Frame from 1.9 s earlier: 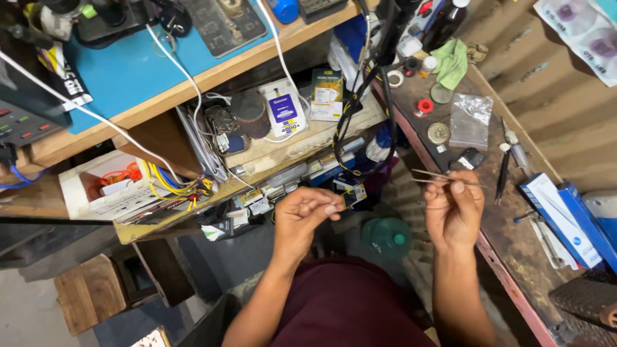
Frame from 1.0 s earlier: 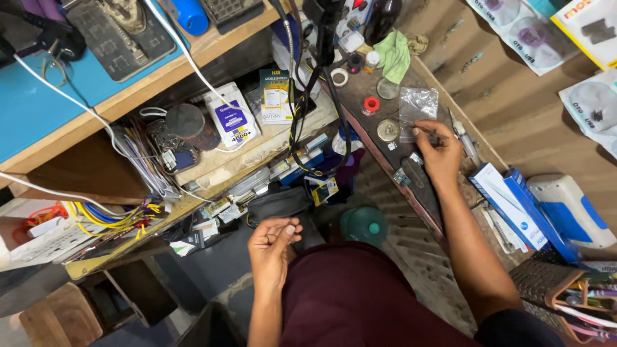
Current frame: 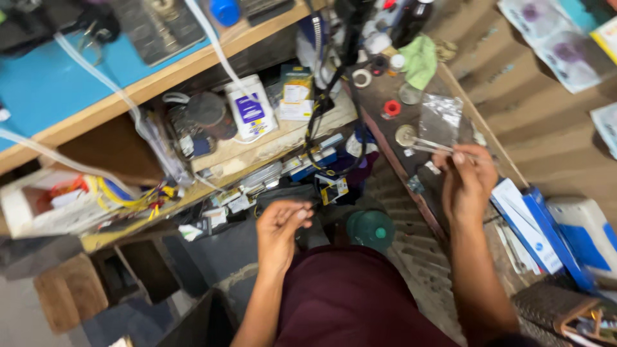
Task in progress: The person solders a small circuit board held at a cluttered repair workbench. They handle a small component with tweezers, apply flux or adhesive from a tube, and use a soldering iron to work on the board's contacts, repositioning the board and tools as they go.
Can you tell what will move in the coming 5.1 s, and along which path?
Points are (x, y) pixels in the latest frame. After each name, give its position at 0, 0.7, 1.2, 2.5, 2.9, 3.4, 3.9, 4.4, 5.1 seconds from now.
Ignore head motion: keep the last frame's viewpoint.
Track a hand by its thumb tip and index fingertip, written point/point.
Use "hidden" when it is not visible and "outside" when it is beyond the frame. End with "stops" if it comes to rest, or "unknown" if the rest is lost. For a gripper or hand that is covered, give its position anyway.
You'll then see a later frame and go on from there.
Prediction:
metal tweezers: (447, 149) (390, 220) (387, 216) (386, 224) (386, 225) (390, 226) (389, 222) stops
left hand: (302, 213)/(298, 206) (320, 226)/(318, 220) (320, 225)/(319, 214) (321, 225)/(319, 219) (322, 225)/(321, 219) (324, 224)/(324, 218) (323, 221)/(323, 215) stops
right hand: (457, 157)/(457, 149) (400, 225)/(400, 213) (395, 222)/(396, 208) (390, 226)/(395, 213) (391, 232)/(397, 218) (396, 232)/(401, 217) (395, 226)/(399, 211) (392, 227)/(397, 212) (386, 226)/(394, 214)

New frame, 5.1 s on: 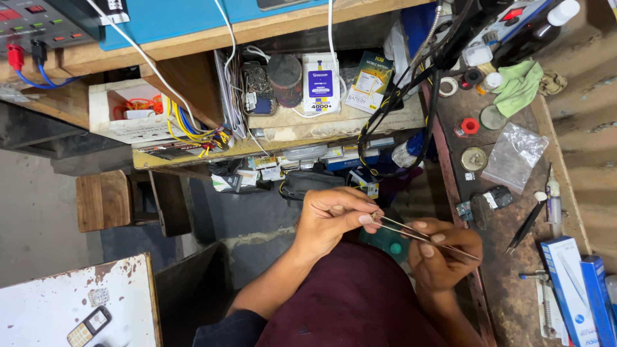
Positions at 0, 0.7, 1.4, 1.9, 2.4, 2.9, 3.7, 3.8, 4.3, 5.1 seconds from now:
metal tweezers: (428, 239) (431, 237) (435, 237) (435, 236) (435, 236) (435, 237) (430, 242) (431, 242) (431, 241) (455, 235)
right hand: (428, 244)/(440, 235) (435, 241)/(444, 231) (441, 246)/(444, 231) (442, 243)/(445, 229) (442, 244)/(446, 229) (439, 242)/(446, 229) (430, 243)/(441, 241) (431, 244)/(440, 240) (432, 242)/(441, 239) (470, 244)/(470, 229)

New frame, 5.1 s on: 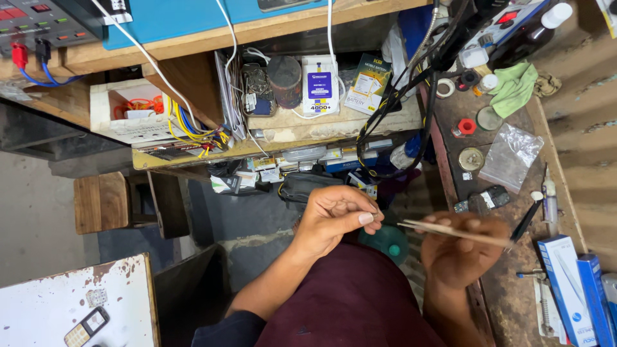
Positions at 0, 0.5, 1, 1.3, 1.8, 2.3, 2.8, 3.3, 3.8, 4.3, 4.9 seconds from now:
metal tweezers: (455, 232) (446, 204) (434, 198) (438, 196) (446, 196) (523, 191) (529, 132) (522, 122) (522, 122) (535, 130) (412, 183)
tiny metal component: (378, 217) (380, 217) (382, 218) (382, 218) (378, 209) (350, 204) (333, 204) (329, 201) (331, 201) (331, 201) (361, 205)
left hand: (366, 216)/(368, 210) (369, 215)/(374, 209) (370, 216)/(376, 210) (371, 216)/(377, 211) (367, 209)/(373, 202) (342, 205)/(347, 198) (325, 205)/(330, 198) (321, 203)/(326, 196) (323, 203)/(328, 196) (323, 202)/(328, 196) (349, 207)/(356, 199)
right hand: (469, 241)/(470, 226) (459, 207)/(457, 194) (443, 195)/(450, 182) (445, 195)/(461, 181) (449, 202)/(463, 182) (497, 186)/(530, 183) (499, 133)/(531, 130) (503, 117)/(536, 113) (494, 124)/(521, 115) (508, 127)/(531, 120) (399, 189)/(413, 174)

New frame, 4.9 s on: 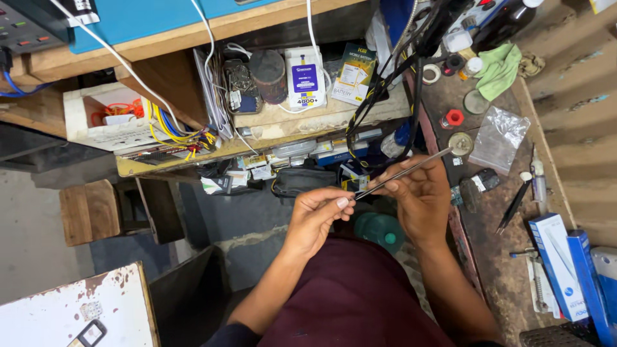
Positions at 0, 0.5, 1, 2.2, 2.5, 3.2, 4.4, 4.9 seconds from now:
metal tweezers: (403, 173) (400, 176) (397, 174) (260, 198) (237, 210) (172, 213) (172, 231) (170, 233)
tiny metal component: (354, 199) (352, 201) (354, 199) (292, 223) (276, 229) (236, 208) (240, 249) (239, 249)
green-handled soldering iron: hidden hidden hidden outside outside (358, 152) (323, 231) (321, 233)
left hand: (342, 201)/(349, 193) (342, 203)/(349, 195) (343, 203)/(351, 196) (277, 208)/(271, 206) (254, 218)/(249, 214) (205, 209)/(184, 199) (210, 236)/(189, 232) (211, 236)/(189, 234)
right hand: (390, 180)/(404, 165) (386, 184)/(399, 167) (384, 182)/(397, 167) outside outside (377, 145)/(358, 150) (339, 242)/(338, 215) (335, 241)/(333, 217)

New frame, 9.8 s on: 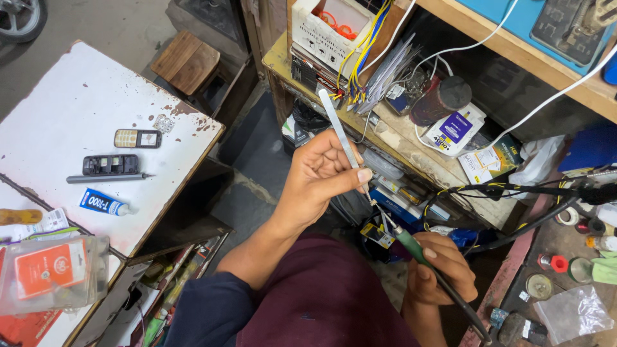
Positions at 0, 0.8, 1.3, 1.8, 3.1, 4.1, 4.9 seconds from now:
metal tweezers: (345, 144) (344, 145) (310, 158) (349, 169) (331, 140) (300, 190) (138, 170)
tiny metal component: (374, 202) (373, 204) (338, 211) (359, 216) (341, 181) (338, 198) (174, 164)
green-handled soldering iron: (416, 251) (422, 255) (467, 260) (580, 346) outside (354, 225) (152, 204)
small white-capped flux jar: (602, 243) (602, 243) (602, 243) (602, 243) hidden (321, 228) hidden
left hand: (364, 174)/(356, 158) (363, 175)/(355, 159) (325, 185)/(320, 165) (354, 190)/(355, 175) (338, 158)/(337, 148) (317, 193)/(310, 191) (153, 166)/(152, 170)
right hand: (423, 268)/(430, 250) (430, 275)/(438, 254) (466, 285)/(472, 272) outside (592, 259)/(610, 242) (317, 244)/(334, 236) (175, 216)/(145, 217)

